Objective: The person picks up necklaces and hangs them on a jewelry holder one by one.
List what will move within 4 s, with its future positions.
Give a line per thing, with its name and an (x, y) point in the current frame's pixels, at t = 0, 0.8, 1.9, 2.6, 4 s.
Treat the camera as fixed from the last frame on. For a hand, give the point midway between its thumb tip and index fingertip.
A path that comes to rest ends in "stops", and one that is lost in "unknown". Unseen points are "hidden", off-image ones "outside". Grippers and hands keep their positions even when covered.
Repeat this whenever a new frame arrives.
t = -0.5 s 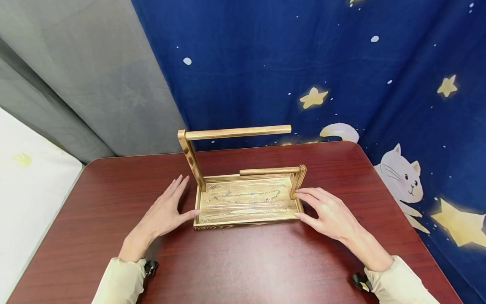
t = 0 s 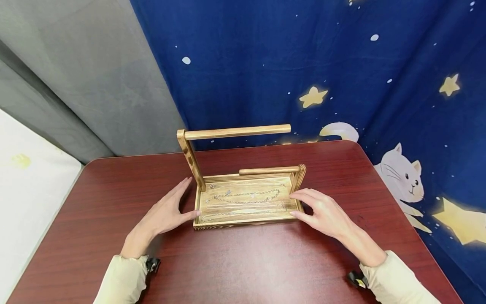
right hand: (286, 206) (274, 210) (260, 209) stops

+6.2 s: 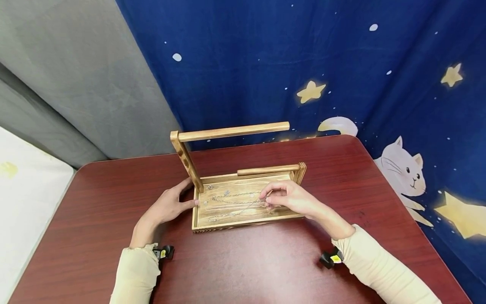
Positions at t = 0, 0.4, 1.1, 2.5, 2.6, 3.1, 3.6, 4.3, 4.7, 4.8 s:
thin silver necklace with dark pendant: (244, 210) (248, 207) (251, 202) (278, 177) (282, 174) (305, 166) (320, 161) (319, 149) (310, 142) (305, 140)
right hand: (258, 200) (260, 200) (260, 193) (282, 160) (284, 159) (307, 149) (327, 142) (324, 127) (313, 119) (308, 116)

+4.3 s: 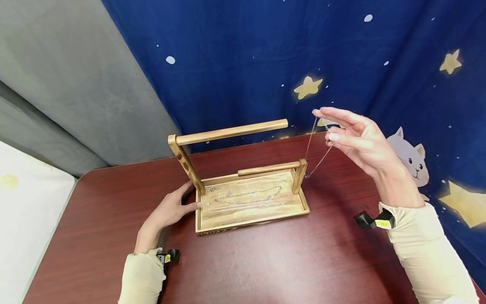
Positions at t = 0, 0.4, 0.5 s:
thin silver necklace with dark pendant: (318, 145) (309, 138) (304, 136)
right hand: (322, 123) (311, 116) (305, 113)

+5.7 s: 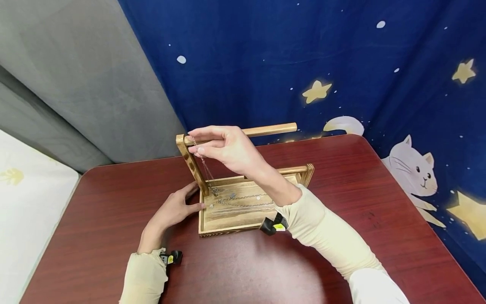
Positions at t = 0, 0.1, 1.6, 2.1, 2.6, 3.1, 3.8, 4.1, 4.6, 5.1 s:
right hand: (187, 143) (186, 144) (199, 157) (210, 157) (224, 155) (239, 154) (253, 156) (259, 155) (268, 161) (270, 169)

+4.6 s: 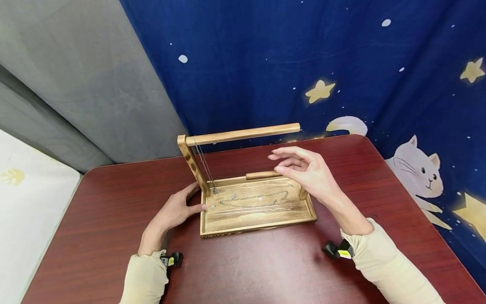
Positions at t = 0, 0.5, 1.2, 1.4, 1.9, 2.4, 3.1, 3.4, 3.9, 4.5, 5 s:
right hand: (270, 162) (273, 170) (274, 189) (275, 191) (277, 194) (275, 199) (274, 204) (274, 205) (271, 207) stops

